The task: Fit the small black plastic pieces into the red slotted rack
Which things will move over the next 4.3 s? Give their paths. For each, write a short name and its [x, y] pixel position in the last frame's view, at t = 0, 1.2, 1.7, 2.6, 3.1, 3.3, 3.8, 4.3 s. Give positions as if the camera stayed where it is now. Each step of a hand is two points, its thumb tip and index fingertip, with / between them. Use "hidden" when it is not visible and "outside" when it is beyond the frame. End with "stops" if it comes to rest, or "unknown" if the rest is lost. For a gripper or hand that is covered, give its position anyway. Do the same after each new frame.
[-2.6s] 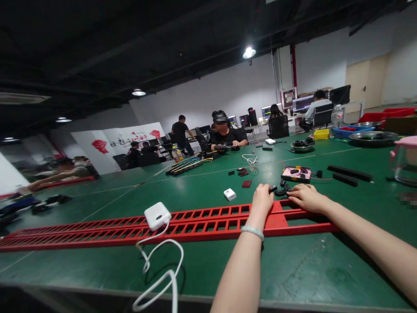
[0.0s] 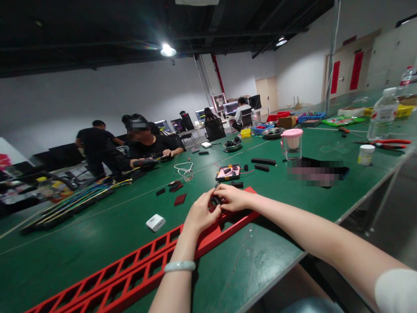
small black plastic piece: [216, 201] [221, 206] [221, 210] [221, 212] [218, 212] [220, 212] stops
left hand: [218, 206]/[217, 190] [212, 202]/[216, 193] [215, 204]/[219, 197] [216, 206]/[221, 201] [212, 207]/[217, 201] [208, 207]/[213, 201] [216, 206]/[220, 202] [215, 206]/[216, 209]
right hand: [221, 207]/[214, 201] [226, 211]/[218, 203] [226, 214]/[218, 207] [224, 216]/[221, 213] [223, 217]/[223, 214] [222, 212]/[221, 209] [228, 202]/[223, 203] unknown

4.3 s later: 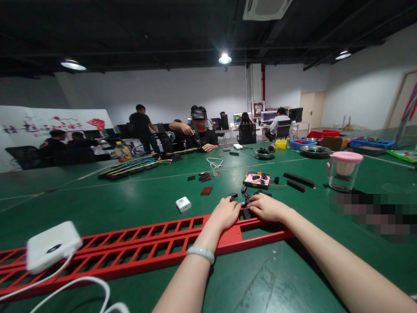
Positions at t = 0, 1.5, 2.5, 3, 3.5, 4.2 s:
left hand: [240, 204]/[240, 208] [232, 206]/[234, 205] [246, 209]/[245, 212] [248, 212]/[247, 213] stops

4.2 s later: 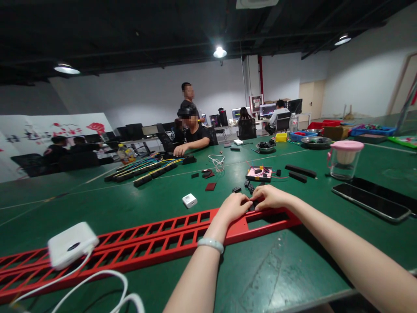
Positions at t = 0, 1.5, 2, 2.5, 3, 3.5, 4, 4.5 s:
left hand: [252, 203]/[252, 203] [252, 201]/[252, 202] [254, 201]/[253, 202] [253, 200]/[252, 202] [252, 199]/[252, 201] [251, 199]/[250, 201] [239, 197]/[243, 191] [246, 195]/[246, 184]
right hand: [257, 211]/[250, 204] [261, 208]/[253, 202] [262, 208]/[258, 208] [260, 207]/[259, 208] [268, 216]/[251, 203] [267, 207]/[247, 201] [254, 201]/[243, 186] [253, 198]/[241, 183]

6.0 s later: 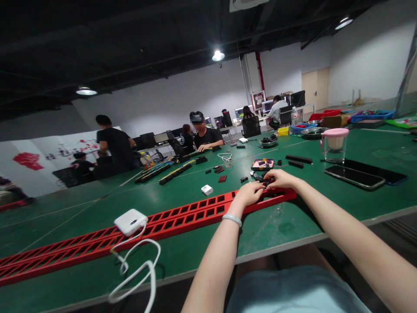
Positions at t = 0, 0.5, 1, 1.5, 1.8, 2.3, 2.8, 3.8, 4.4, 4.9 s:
right hand: [268, 188]/[265, 180] [264, 190]/[261, 185] [264, 190]/[260, 184] [264, 190]/[260, 186] [264, 191]/[259, 186] [263, 191]/[260, 186] [263, 191]/[260, 186] [263, 191]/[260, 187] [264, 186]/[261, 185] [265, 181]/[264, 182]

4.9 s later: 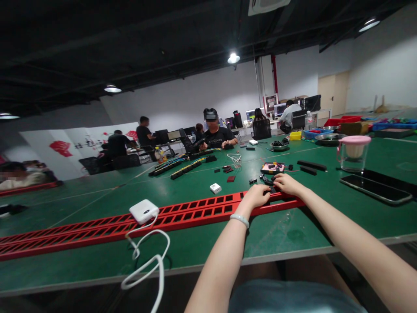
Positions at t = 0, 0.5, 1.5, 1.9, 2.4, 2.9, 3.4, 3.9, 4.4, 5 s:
small black plastic piece: hidden hidden [276, 178] [277, 178] [276, 184] stops

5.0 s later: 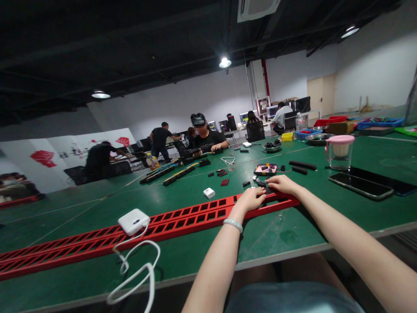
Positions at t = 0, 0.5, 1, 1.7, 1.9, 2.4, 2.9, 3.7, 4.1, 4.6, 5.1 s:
small black plastic piece: hidden hidden hidden [280, 175] [281, 174] [271, 182] [271, 186] stops
right hand: [270, 185]/[265, 184] [276, 181]/[274, 184] [277, 180]/[280, 182] [279, 177]/[277, 177] [280, 177]/[279, 176] [273, 184]/[270, 183] [273, 192]/[269, 184] stops

